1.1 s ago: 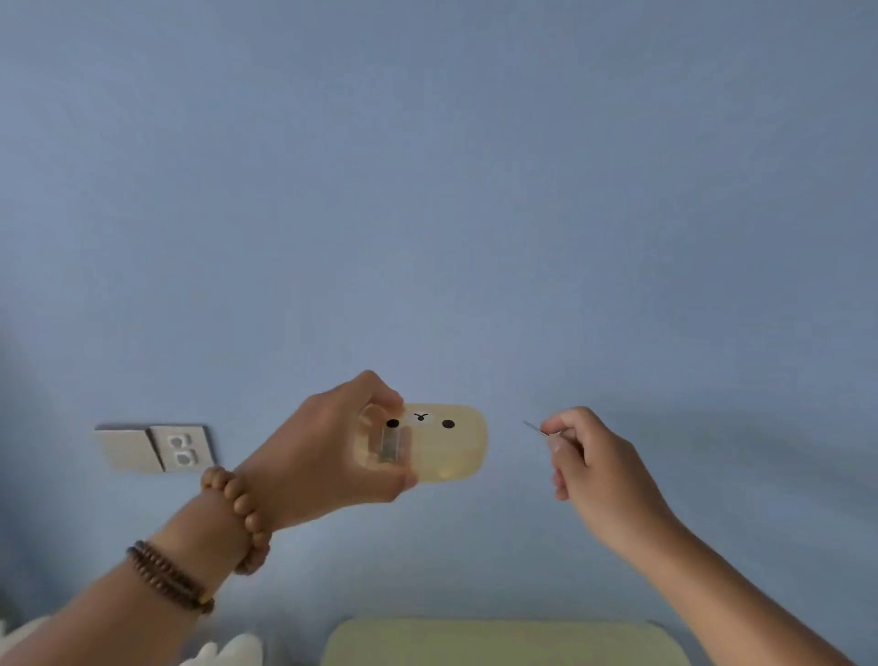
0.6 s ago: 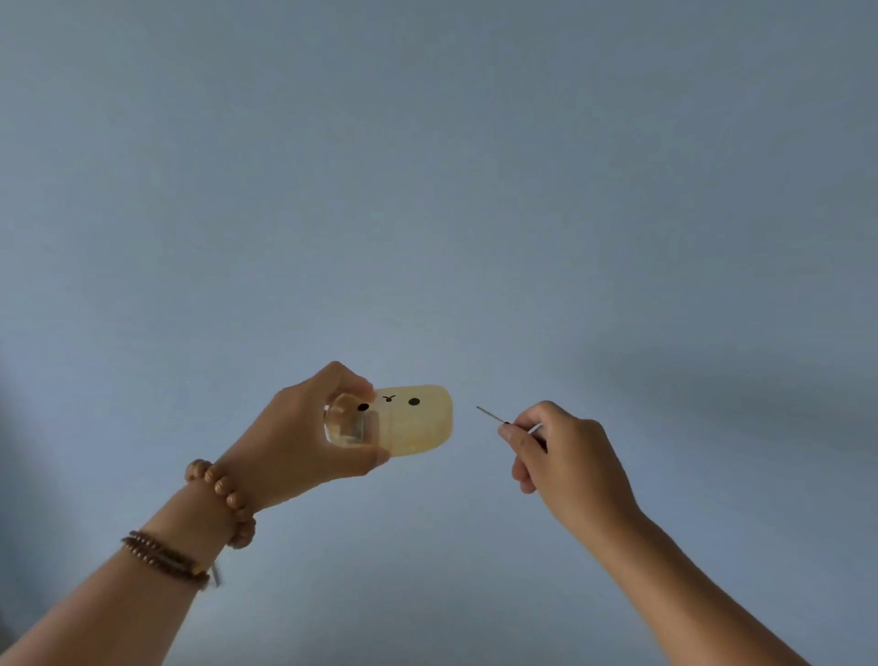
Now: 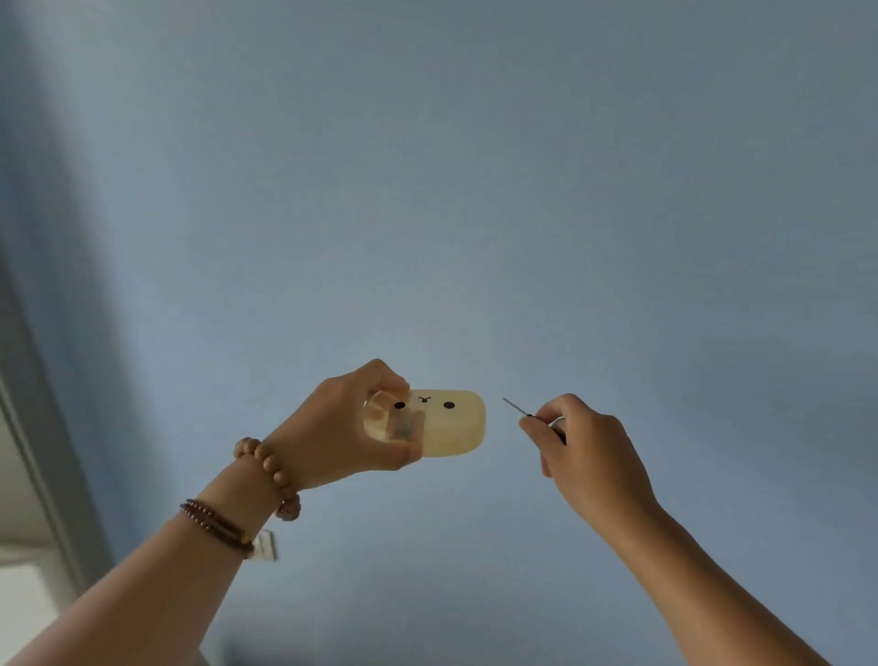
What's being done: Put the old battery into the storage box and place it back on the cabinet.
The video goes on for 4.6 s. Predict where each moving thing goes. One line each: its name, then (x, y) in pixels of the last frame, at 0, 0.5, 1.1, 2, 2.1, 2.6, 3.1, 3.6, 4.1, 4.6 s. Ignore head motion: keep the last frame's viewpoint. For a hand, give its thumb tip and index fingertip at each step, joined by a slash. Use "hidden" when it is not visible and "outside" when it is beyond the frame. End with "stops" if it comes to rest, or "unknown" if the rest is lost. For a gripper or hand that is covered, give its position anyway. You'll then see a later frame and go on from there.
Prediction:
translucent yellow bear-face storage box: (425, 423) outside hidden hidden hidden hidden hidden hidden hidden hidden
small screwdriver: (536, 420) outside hidden hidden hidden hidden hidden hidden hidden hidden
left hand: (417, 453)/(409, 395) outside unknown
right hand: (524, 416)/(536, 428) outside unknown

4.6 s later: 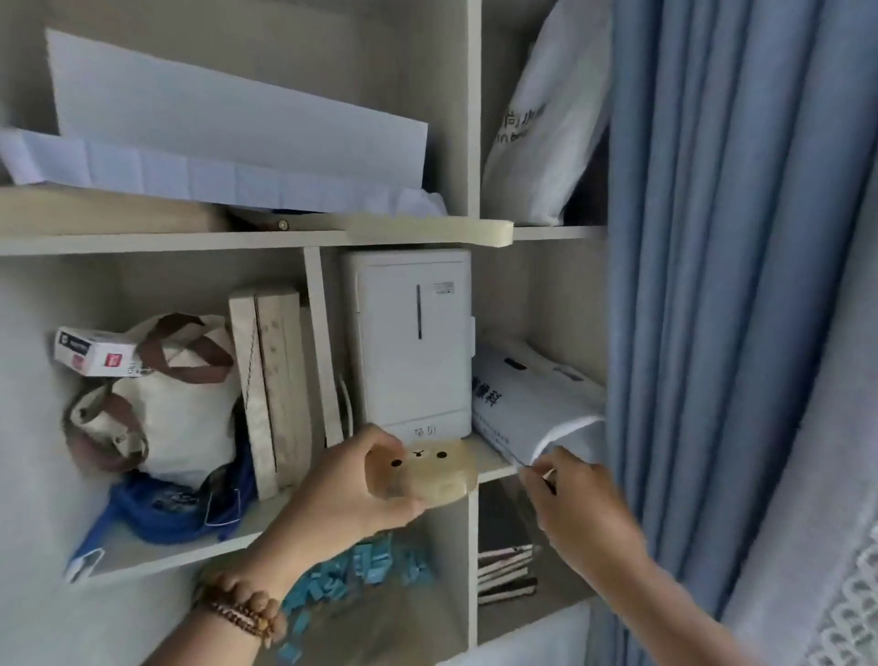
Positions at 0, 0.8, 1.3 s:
small screwdriver: (530, 471) (471, 458) (466, 456)
left hand: (426, 511)/(410, 455) (415, 481)/(406, 448) (418, 473)/(404, 442)
right hand: (524, 461)/(526, 476) (462, 446)/(472, 450) (459, 443)/(471, 442)

